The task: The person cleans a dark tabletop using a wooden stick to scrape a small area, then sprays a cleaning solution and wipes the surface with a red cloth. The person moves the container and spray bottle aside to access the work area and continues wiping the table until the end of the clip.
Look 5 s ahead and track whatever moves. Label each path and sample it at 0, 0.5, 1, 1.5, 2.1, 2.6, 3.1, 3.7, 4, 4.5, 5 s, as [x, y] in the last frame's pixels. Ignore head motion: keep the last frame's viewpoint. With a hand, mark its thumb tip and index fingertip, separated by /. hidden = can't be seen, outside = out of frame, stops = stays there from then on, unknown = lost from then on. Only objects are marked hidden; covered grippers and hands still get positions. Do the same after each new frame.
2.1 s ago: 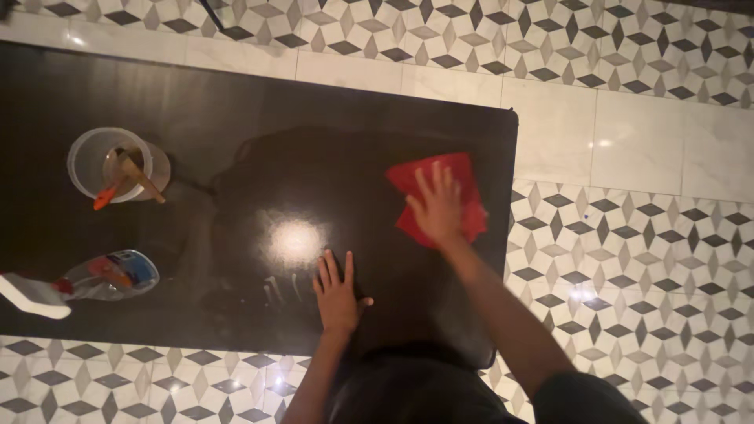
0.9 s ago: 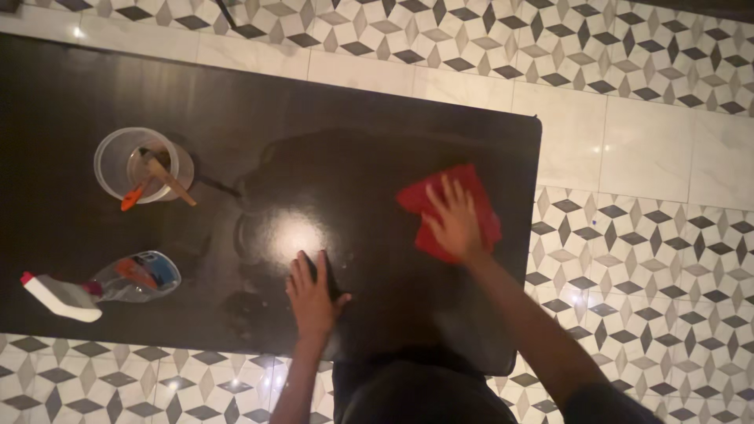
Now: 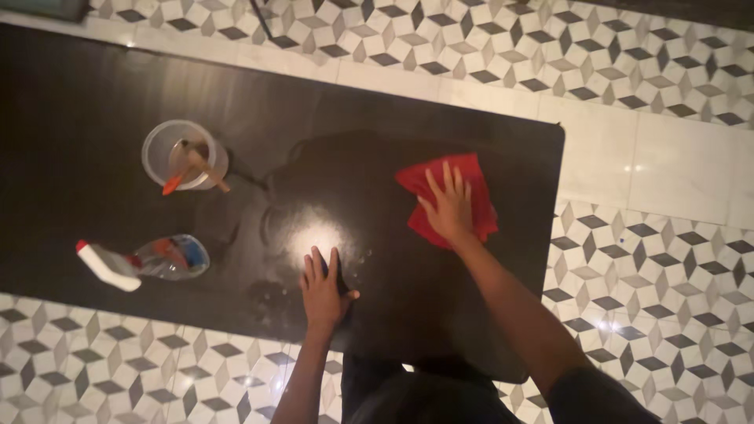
red cloth: [449, 198] [402, 236] [402, 242] [381, 187] [376, 194] [343, 231] [319, 216] [337, 240] [337, 288] [344, 283] [334, 300]
left hand: [357, 294]/[332, 248] [357, 299]/[330, 254] [318, 301]/[305, 251] [310, 303]/[298, 251] [309, 303]/[297, 251] [307, 303]/[294, 254] [306, 340]/[292, 292] [299, 342]/[281, 298] [297, 344]/[271, 303] [298, 347]/[273, 309] [329, 326]/[295, 303]
right hand: [420, 200]/[428, 170] [375, 244]/[378, 212] [376, 249]/[383, 219] [352, 184]/[363, 155] [349, 195]/[357, 165] [323, 249]/[313, 216] [296, 236]/[287, 203] [312, 255]/[306, 223] [319, 316]/[304, 284] [318, 300]/[312, 267] [342, 334]/[342, 301]

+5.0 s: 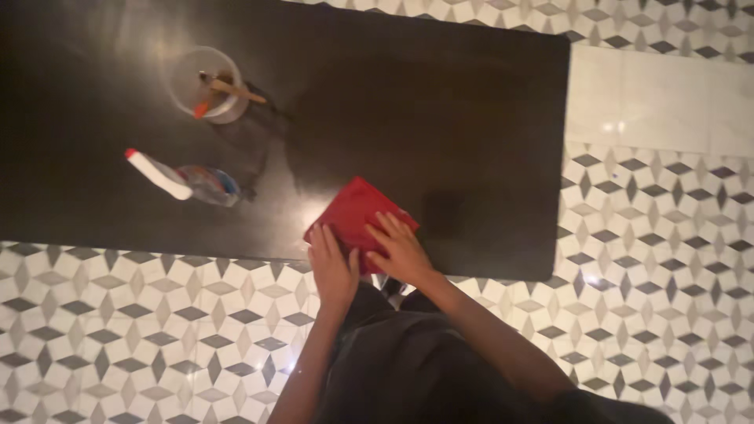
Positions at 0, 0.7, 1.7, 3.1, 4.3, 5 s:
red cloth: [359, 224] [360, 226] [378, 248] [370, 219] [346, 145] [360, 141]
left hand: [355, 250]/[322, 226] [380, 211]/[350, 195] [397, 246]/[384, 224] [393, 216]/[380, 187] [369, 140]/[355, 113] [382, 139]/[372, 112]
right hand: [369, 256]/[368, 225] [453, 259]/[468, 230] [456, 256]/[469, 226] [442, 237]/[465, 196] [440, 232]/[478, 185] [436, 230]/[473, 185]

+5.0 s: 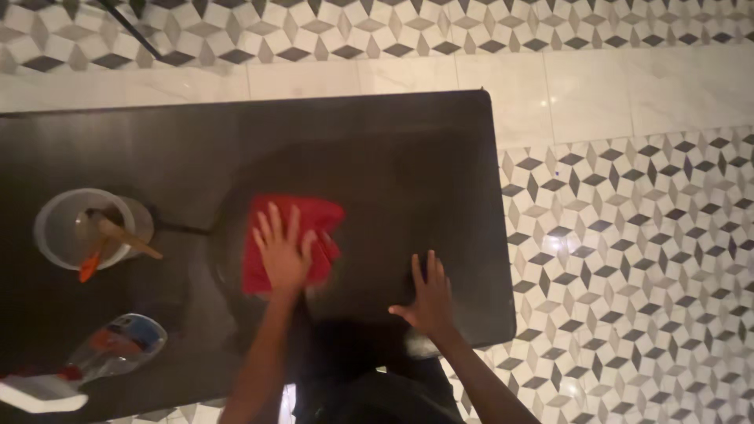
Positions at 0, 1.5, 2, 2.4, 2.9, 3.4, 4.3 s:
red cloth: [290, 243] [331, 283] [358, 268] [343, 310] [385, 325] [356, 314] [364, 328]
left hand: [314, 234]/[295, 207] [356, 280]/[344, 253] [381, 259]/[364, 235] [364, 299]/[348, 275] [406, 319]/[392, 295] [377, 300]/[358, 279] [382, 315]/[360, 294]
right hand: [391, 311]/[418, 255] [434, 314]/[453, 268] [439, 322]/[453, 277] [441, 319]/[455, 274] stops

